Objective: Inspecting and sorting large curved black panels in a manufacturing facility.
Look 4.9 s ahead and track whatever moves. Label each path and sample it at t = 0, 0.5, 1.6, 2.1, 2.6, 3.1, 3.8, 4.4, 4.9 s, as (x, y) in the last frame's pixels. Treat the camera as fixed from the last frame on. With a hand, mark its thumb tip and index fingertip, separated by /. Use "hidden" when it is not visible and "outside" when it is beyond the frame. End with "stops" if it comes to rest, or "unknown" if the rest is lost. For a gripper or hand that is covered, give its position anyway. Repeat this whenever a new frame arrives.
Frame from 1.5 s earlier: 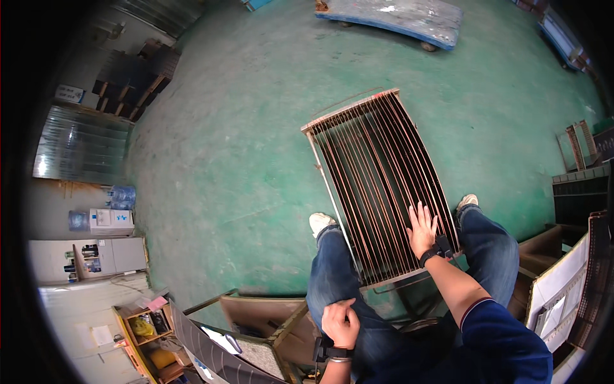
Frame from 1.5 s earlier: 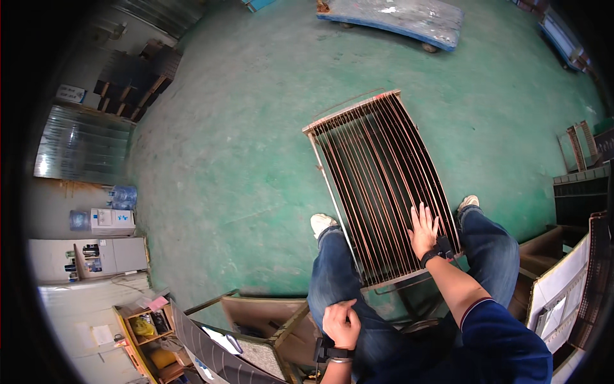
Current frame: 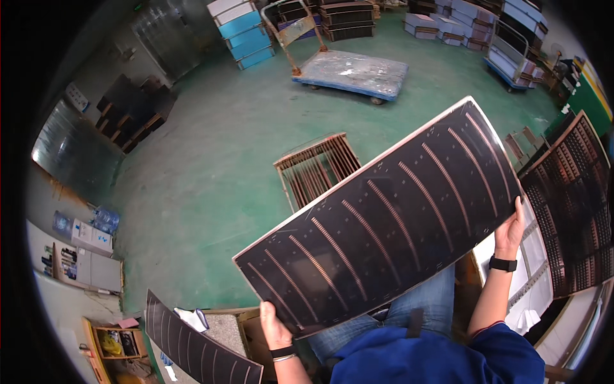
large black circuit panel: (389, 228) (400, 230) (385, 269) (378, 251) (370, 248) (366, 242) (393, 171) (362, 150) (346, 181)
left hand: (267, 303)/(269, 290) (251, 305)/(256, 296) (255, 307)/(252, 287) (268, 301)/(266, 283) (266, 307)/(257, 286) (260, 305)/(245, 289) (315, 280)/(310, 265) (307, 278)/(310, 271) (305, 280)/(309, 274)
right hand: (519, 197)/(512, 183) (522, 212)/(515, 195) (512, 211)/(506, 201) (511, 214)/(503, 202) (514, 211)/(505, 200) (508, 211)/(500, 198) (387, 270)/(397, 235) (396, 205)/(401, 190) (370, 212)/(369, 197)

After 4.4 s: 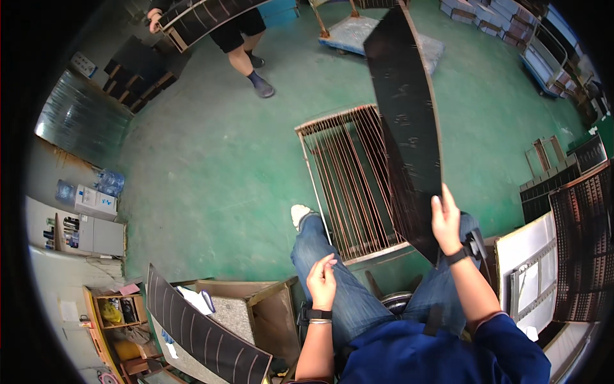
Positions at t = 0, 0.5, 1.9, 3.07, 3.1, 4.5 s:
large black circuit panel: (407, 130) (381, 159) hidden hidden hidden hidden
large black circuit panel: hidden hidden hidden (347, 172) (351, 176) (435, 288)
left hand: (327, 263)/(332, 255) (325, 265)/(330, 258) (324, 277)/(330, 270) (291, 304)/(289, 281) (288, 306)/(287, 283) (246, 311)/(246, 305)
right hand: (435, 198)/(443, 182) (403, 198)/(404, 181) (380, 213)/(383, 211) (447, 197)/(430, 185) (457, 190)/(441, 175) (548, 197)/(546, 186)

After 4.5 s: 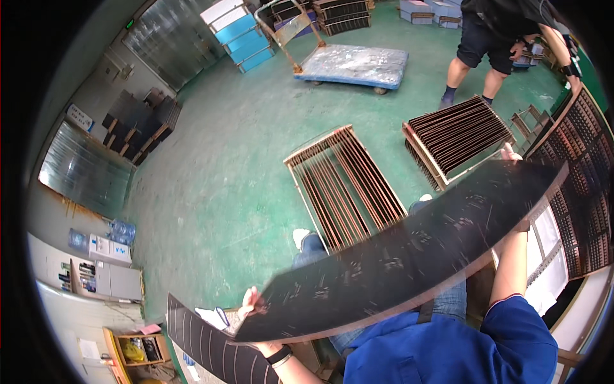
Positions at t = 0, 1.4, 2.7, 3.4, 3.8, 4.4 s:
large black circuit panel: (408, 264) (408, 237) (354, 176) (351, 181) hidden hidden
left hand: (252, 312)/(251, 307) (284, 295)/(285, 284) (318, 268)/(321, 262) (319, 269)/(322, 264) stops
right hand: (515, 158)/(510, 148) (508, 179)/(494, 168) (380, 201)/(378, 187) (373, 200)/(370, 186) (370, 227)/(366, 209) (379, 196)/(381, 193)

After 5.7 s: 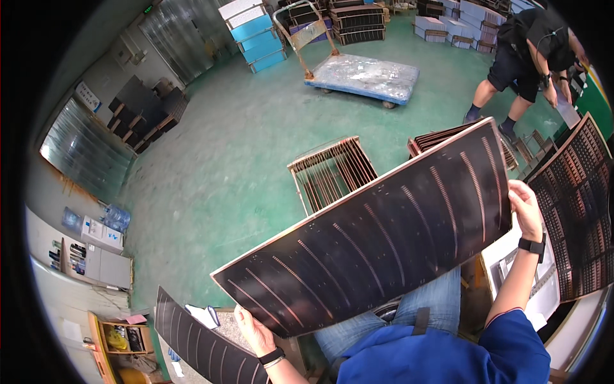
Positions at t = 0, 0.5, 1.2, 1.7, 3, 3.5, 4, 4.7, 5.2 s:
large black circuit panel: (382, 242) (398, 255) (413, 246) (397, 178) (354, 185) (349, 199) hidden hidden hidden
large black circuit panel: hidden hidden hidden hidden hidden hidden hidden (350, 162) (370, 199)
left hand: (242, 311)/(240, 301) (268, 304)/(266, 297) (275, 299)/(270, 290) (301, 287)/(300, 270) (314, 268)/(316, 264) (315, 270)/(317, 265) (315, 271)/(318, 266) (324, 269)/(325, 255) (282, 299)/(277, 287)
right hand: (510, 194)/(505, 183) (519, 191)/(512, 181) (515, 190)/(503, 178) (439, 228)/(410, 214) (375, 212)/(374, 197) (367, 217)/(365, 204) (368, 239)/(366, 234) (399, 221)/(393, 209) (485, 170)/(477, 162)

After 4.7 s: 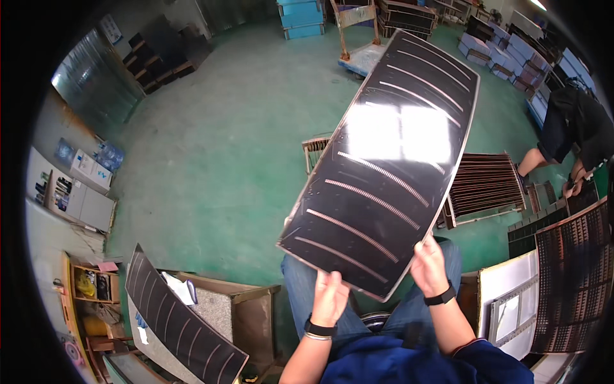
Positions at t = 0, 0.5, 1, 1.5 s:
large black circuit panel: (389, 163) (402, 211) (420, 243) (436, 305)
left hand: (330, 271)/(333, 256) (274, 292)/(269, 275) (245, 289)/(248, 277) (253, 296)/(251, 280)
right hand: (422, 241)/(418, 225) (514, 215)/(510, 205) (544, 242)/(535, 223) (549, 257)/(550, 247)

